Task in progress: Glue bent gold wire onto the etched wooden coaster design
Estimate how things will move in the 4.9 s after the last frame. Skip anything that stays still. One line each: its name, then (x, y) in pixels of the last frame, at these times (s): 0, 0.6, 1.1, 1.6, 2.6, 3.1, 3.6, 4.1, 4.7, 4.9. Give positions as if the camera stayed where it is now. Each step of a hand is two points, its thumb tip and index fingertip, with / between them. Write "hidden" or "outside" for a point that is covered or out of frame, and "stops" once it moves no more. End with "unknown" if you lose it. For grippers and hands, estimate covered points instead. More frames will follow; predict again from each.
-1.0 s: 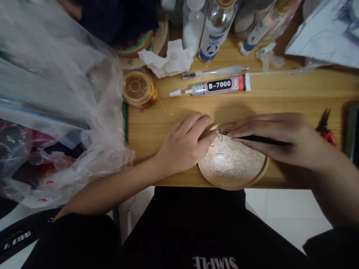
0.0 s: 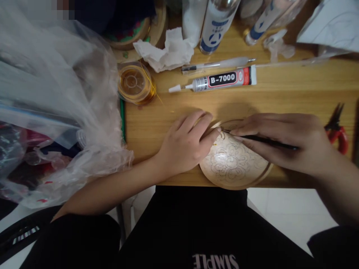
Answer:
black tweezers: (261, 140) (262, 139) (266, 139) (269, 136) (264, 138) (265, 137) (265, 136) stops
left hand: (215, 137)/(217, 129) (212, 137)/(219, 129) (205, 137)/(221, 131) (209, 140)/(222, 131) (212, 140)/(219, 128) stops
right hand: (241, 143)/(234, 139) (242, 141)/(234, 137) (242, 142)/(239, 137) (242, 138)/(239, 134) stops

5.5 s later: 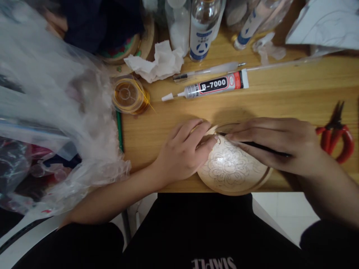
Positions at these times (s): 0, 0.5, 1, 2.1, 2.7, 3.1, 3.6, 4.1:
black tweezers: (255, 145) (262, 135) (259, 137) (258, 136) (260, 134) (261, 132) (263, 130) (270, 126)
left hand: (211, 144)/(213, 137) (208, 144)/(216, 138) (209, 144)/(217, 138) (211, 145)/(216, 137) (212, 143)/(216, 139) (203, 142)/(212, 137) (210, 147)/(216, 135) (211, 146)/(219, 135)
right hand: (238, 146)/(231, 145) (238, 142)/(233, 140) (237, 145)/(233, 140) (236, 141)/(233, 139) (236, 143)/(234, 137) (236, 142)/(234, 136) (236, 140)/(235, 135) (241, 134)/(239, 129)

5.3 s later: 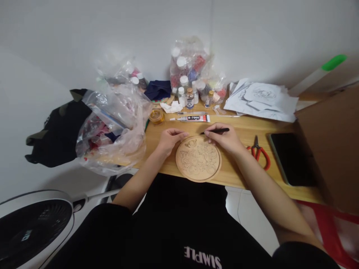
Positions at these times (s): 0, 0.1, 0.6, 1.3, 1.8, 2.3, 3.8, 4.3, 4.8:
black tweezers: (215, 132) (215, 132) (210, 136) (207, 139) (208, 138) (208, 138) (211, 135) (211, 135) (215, 131)
left hand: (191, 133)/(184, 134) (187, 129)/(183, 134) (184, 132)/(184, 128) (189, 140)/(195, 135) (191, 140)/(196, 137) (191, 141)/(197, 138) (191, 145)/(197, 142) (191, 144)/(196, 143) (187, 138)/(191, 134)
right hand: (202, 132)/(205, 133) (201, 135)/(204, 134) (198, 139)/(200, 140) (199, 142)/(199, 142) (199, 142)/(198, 141) (198, 142)/(198, 142) (202, 137)/(202, 137) (201, 136)/(203, 137) (203, 132)/(206, 133)

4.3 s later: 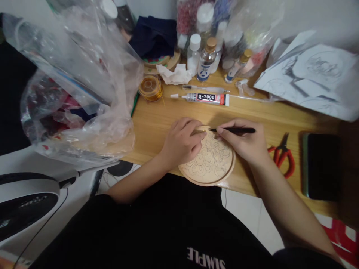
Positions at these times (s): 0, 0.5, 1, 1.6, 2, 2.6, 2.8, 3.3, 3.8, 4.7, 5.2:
black tweezers: (232, 130) (241, 126) (264, 119) (261, 118) (239, 124) (232, 125) (230, 124) (230, 130) stops
round etched wooden coaster: (207, 157) (207, 157) (209, 156) (223, 144) stops
left hand: (198, 138)/(205, 136) (195, 129)/(201, 123) (200, 127)/(211, 120) (200, 129)/(211, 117) (201, 128)/(207, 122) (201, 128)/(205, 125) (200, 127)/(205, 124) (200, 128)/(205, 124) (199, 127)/(205, 124) (200, 129)/(207, 124) (200, 130)/(205, 128)
right hand: (216, 130)/(218, 131) (221, 125)/(224, 127) (247, 112)/(244, 115) (245, 111)/(242, 115) (222, 123)/(223, 124) (216, 128)/(214, 125) (216, 128)/(212, 124) (217, 132)/(215, 127) stops

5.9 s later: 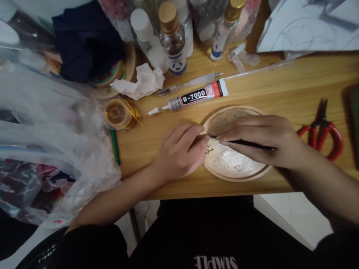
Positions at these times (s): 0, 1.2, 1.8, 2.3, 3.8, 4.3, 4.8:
black tweezers: (242, 143) (238, 143) (236, 144) (237, 144) (266, 104) (266, 103) (268, 101)
left hand: (203, 143)/(206, 141) (204, 143)/(204, 142) (204, 143)/(204, 144) (203, 143)/(204, 141) (207, 149)/(209, 136) (199, 135)/(198, 137) (210, 141)/(197, 144)
right hand: (225, 148)/(221, 145) (222, 144)/(215, 144) (222, 146)/(214, 145) (220, 146)/(212, 146) (237, 107)/(237, 104) (237, 106)/(238, 101) (238, 106)/(240, 102)

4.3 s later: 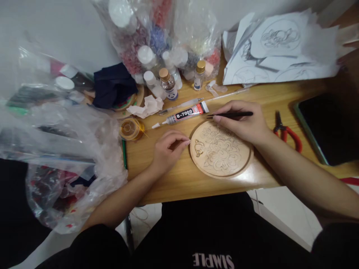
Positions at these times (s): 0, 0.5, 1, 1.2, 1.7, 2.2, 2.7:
black tweezers: (230, 115) (230, 114) (232, 114) (234, 115) (236, 113) stops
left hand: (189, 140)/(188, 142) (196, 143)/(188, 147) (198, 137)/(184, 142) (196, 126)/(191, 135) (233, 132)/(225, 126) (243, 143)/(221, 145) (229, 125)/(216, 145)

